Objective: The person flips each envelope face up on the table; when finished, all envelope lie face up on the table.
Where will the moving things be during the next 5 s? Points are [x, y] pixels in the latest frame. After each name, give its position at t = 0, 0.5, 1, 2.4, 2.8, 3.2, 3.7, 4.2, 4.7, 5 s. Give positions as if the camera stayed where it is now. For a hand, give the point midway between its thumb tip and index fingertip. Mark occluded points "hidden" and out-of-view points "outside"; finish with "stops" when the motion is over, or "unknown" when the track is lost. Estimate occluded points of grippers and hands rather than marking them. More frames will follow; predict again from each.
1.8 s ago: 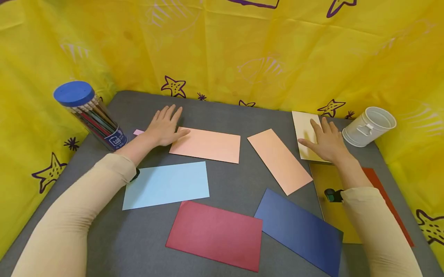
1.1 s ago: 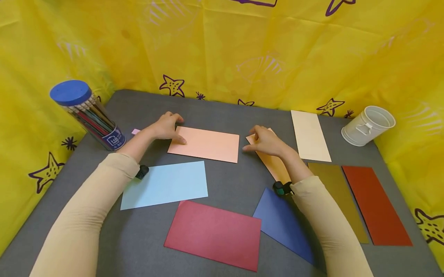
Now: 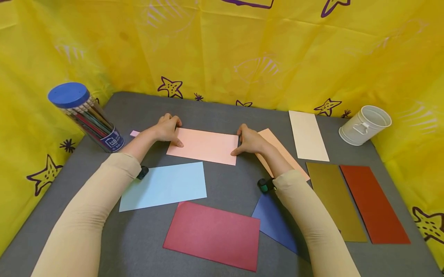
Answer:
peach envelope: [203, 145] [205, 144] [211, 133] [217, 114] stops
left hand: [178, 136] [177, 132] [178, 123] [181, 107] [184, 110] [184, 114] [186, 117] [187, 116] [188, 113] [207, 107]
right hand: [233, 144] [234, 139] [242, 132] [248, 115] [247, 119] [245, 120] [243, 124] [244, 121] [247, 116] [255, 110]

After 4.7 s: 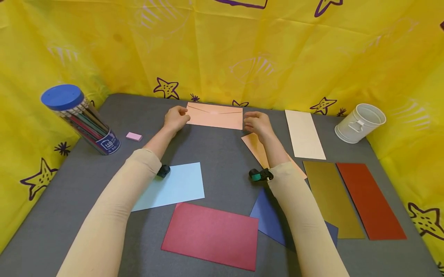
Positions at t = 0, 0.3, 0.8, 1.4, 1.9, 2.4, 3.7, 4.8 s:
peach envelope: [264, 157] [264, 157] [264, 157] [264, 157] [274, 157] [273, 154] [248, 125] [223, 121]
left hand: [184, 113] [203, 107] [246, 125] [253, 137] [248, 144] [244, 138] [210, 117] [187, 113]
right hand: [243, 116] [251, 109] [275, 133] [297, 169] [297, 177] [296, 173] [281, 130] [256, 125]

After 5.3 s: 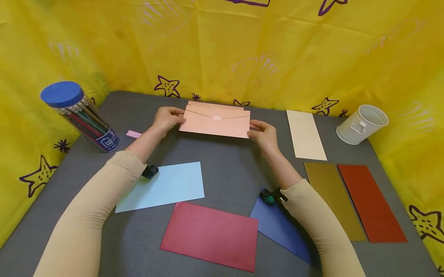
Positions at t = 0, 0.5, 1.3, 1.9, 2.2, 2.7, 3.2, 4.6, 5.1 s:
light blue envelope: [162, 185] [162, 185] [162, 185] [162, 185] [162, 185] [162, 185] [163, 186] [206, 156] [219, 140]
left hand: [181, 115] [176, 122] [178, 122] [179, 121] [181, 120] [185, 164] [181, 172] [181, 143] [182, 132]
right hand: [247, 127] [239, 129] [240, 128] [238, 129] [227, 134] [198, 163] [195, 171] [238, 145] [252, 136]

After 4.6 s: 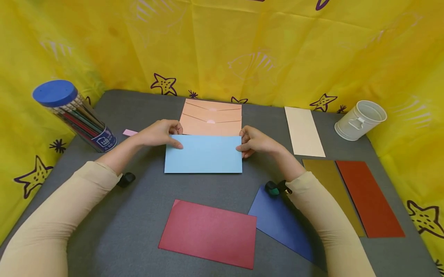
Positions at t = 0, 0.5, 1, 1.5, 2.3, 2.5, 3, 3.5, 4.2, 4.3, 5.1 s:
light blue envelope: [204, 154] [217, 138] [218, 128] [214, 124] [212, 135] [211, 137] [210, 138] [210, 140] [208, 140] [208, 140] [211, 137]
left hand: [178, 142] [179, 130] [178, 121] [174, 118] [175, 127] [174, 129] [175, 133] [174, 134] [172, 132] [173, 129] [228, 205]
right hand: [236, 143] [250, 133] [252, 129] [249, 130] [244, 141] [242, 143] [241, 145] [239, 145] [237, 144] [237, 144] [238, 175]

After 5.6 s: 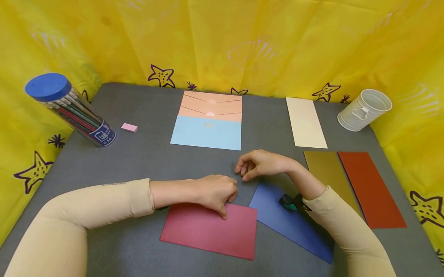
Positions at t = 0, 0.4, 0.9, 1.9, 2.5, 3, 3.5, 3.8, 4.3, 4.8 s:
maroon envelope: [210, 226] [211, 225] [212, 194] [225, 149] [232, 127] [231, 117] [230, 121] [228, 123] [221, 131] [208, 147]
left hand: [223, 214] [223, 210] [221, 179] [197, 134] [193, 120] [191, 113] [190, 112] [188, 115] [182, 114] [173, 130]
right hand: [238, 178] [239, 180] [240, 181] [259, 143] [269, 124] [269, 121] [266, 120] [265, 122] [256, 128] [244, 144]

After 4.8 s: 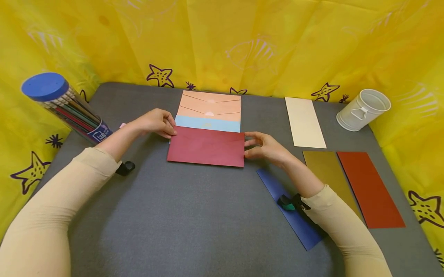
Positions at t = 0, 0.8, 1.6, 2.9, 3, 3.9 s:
maroon envelope: [207, 147] [204, 152] [208, 156] stops
cream envelope: [305, 122] [305, 122] [305, 122] [305, 123] [305, 123] [273, 116]
left hand: [172, 130] [169, 137] [185, 121] [252, 125] [254, 126] [256, 125]
right hand: [243, 144] [239, 149] [267, 128] [318, 134] [317, 136] [288, 126]

